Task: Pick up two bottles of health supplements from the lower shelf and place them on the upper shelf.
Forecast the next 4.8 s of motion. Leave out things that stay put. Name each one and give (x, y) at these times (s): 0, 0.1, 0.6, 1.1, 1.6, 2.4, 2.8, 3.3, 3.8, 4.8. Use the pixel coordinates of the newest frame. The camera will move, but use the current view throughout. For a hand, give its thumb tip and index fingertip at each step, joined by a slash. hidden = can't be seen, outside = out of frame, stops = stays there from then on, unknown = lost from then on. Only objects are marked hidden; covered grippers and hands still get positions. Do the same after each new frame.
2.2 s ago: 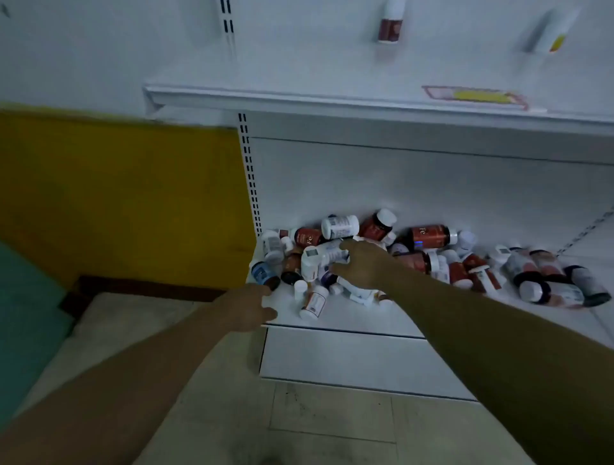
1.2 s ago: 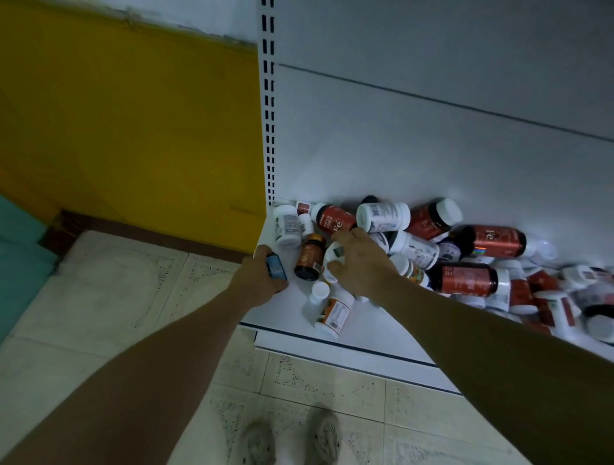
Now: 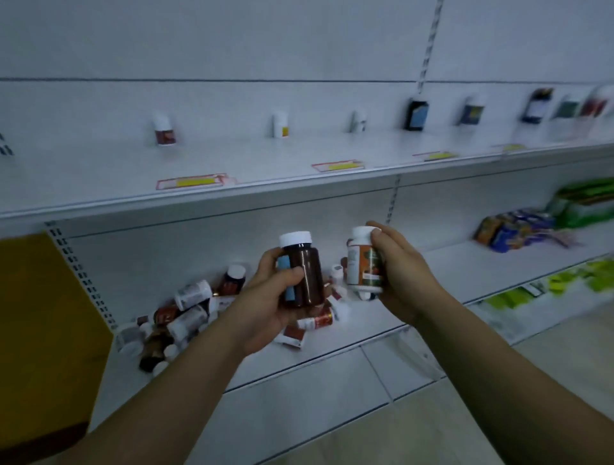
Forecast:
brown bottle with blue label: (300, 269) (362, 250) (540, 173) (576, 137) outside outside outside outside outside outside
white bottle with orange and green label: (365, 261) (435, 245) (611, 175) outside outside outside outside outside outside outside
left hand: (303, 272)/(303, 250) (359, 248)/(366, 233) (542, 164)/(552, 167) (582, 131)/(579, 134) outside outside outside outside outside outside
right hand: (371, 232)/(362, 226) (438, 216)/(417, 217) (612, 152)/(594, 143) outside outside outside outside outside outside outside

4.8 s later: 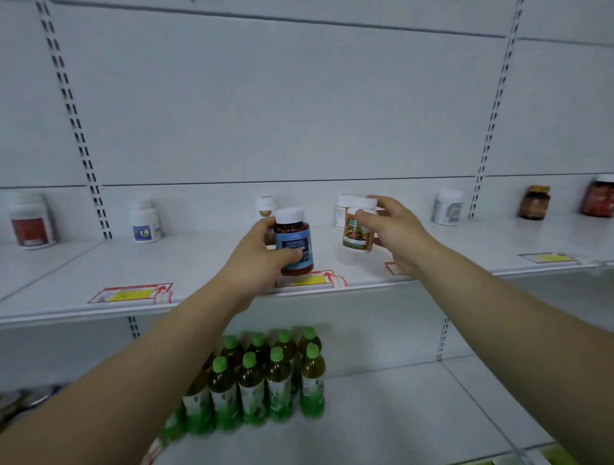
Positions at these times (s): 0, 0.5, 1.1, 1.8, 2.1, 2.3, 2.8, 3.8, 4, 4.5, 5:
brown bottle with blue label: (293, 243) (332, 236) (339, 232) (312, 233) (205, 244) (73, 258) outside outside outside outside outside
white bottle with orange and green label: (360, 224) (372, 222) (364, 211) (366, 208) (366, 208) hidden hidden hidden hidden hidden hidden
left hand: (297, 252)/(287, 220) (340, 244)/(325, 215) (347, 246)/(329, 212) (320, 244)/(305, 224) (215, 256)/(201, 236) (86, 269)/(64, 227) outside outside outside outside outside
right hand: (357, 212)/(361, 198) (369, 214)/(375, 197) (365, 214)/(370, 190) (317, 185)/(308, 193) (215, 211)/(213, 218) (85, 258)/(105, 229) outside outside outside outside outside

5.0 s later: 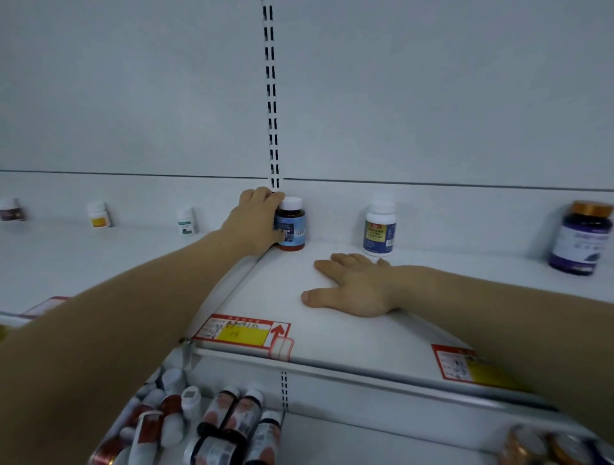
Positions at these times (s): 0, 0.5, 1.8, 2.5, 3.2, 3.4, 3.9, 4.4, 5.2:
small white bottle with yellow label: hidden hidden outside outside outside outside outside outside (39, 230)
white bottle with orange and green label: hidden hidden outside outside outside outside outside outside (37, 231)
left hand: (283, 231)/(280, 190) (188, 253)/(180, 216) outside outside outside outside outside outside (48, 238)/(57, 215)
right hand: (301, 296)/(316, 261) (197, 216)/(221, 186) outside outside/(17, 407) outside outside outside outside (27, 220)/(64, 199)

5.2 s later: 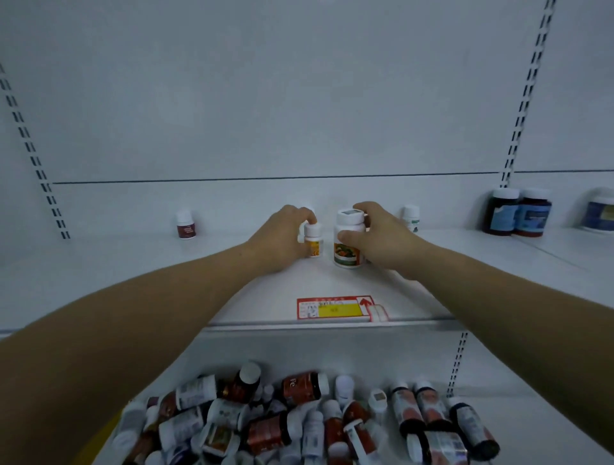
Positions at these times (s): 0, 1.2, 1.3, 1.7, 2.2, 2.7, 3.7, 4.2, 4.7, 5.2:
small white bottle with yellow label: (313, 240) (315, 223) stops
white bottle with orange and green label: (349, 239) (444, 218) (486, 221) outside outside outside outside outside outside outside
left hand: (319, 248)/(316, 223) (397, 229)/(384, 206) (452, 243)/(432, 216) outside outside outside outside outside outside outside
right hand: (338, 228)/(349, 204) (424, 217)/(438, 193) (462, 219)/(475, 198) outside outside outside outside outside outside outside

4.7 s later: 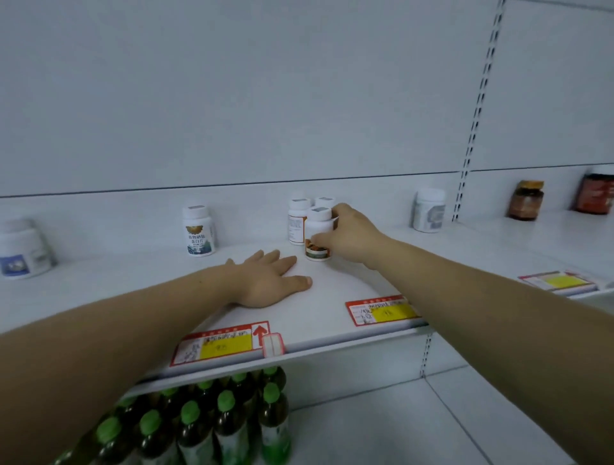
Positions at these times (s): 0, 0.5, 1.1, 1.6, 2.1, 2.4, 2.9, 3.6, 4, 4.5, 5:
white bottle with orange and green label: (319, 234) (305, 229) stops
left hand: (311, 278)/(295, 255) (303, 271)/(286, 253) outside unknown
right hand: (311, 236)/(322, 214) (299, 235)/(314, 222) outside unknown

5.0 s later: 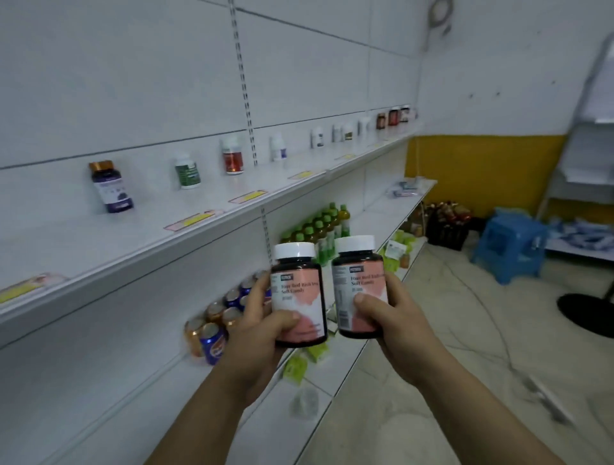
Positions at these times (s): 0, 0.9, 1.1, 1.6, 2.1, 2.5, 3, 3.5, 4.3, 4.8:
dark bottle with pink label: (298, 295) (421, 164) (452, 158) (470, 142) (462, 125) (455, 110) (435, 110) (427, 111) (418, 111) (423, 110)
dark bottle with pink label: (360, 288) (462, 165) (487, 159) (497, 135) (482, 118) (470, 108) (445, 104) (427, 108) stops
left hand: (297, 322)/(288, 271) (424, 168)/(419, 151) (457, 158)/(451, 146) (473, 144)/(469, 133) (465, 126)/(459, 117) (458, 112)/(450, 105) (435, 114)/(427, 108) (425, 116)/(418, 110) (415, 118)/(406, 113) (421, 110)/(413, 107)
right hand: (350, 302)/(351, 271) (456, 161)/(467, 145) (482, 156)/(494, 139) (494, 130)/(500, 122) (479, 115)/(484, 109) (466, 108)/(468, 102) (437, 105)/(436, 100) (417, 112)/(413, 108) (412, 115)/(406, 109) (417, 96)/(410, 91)

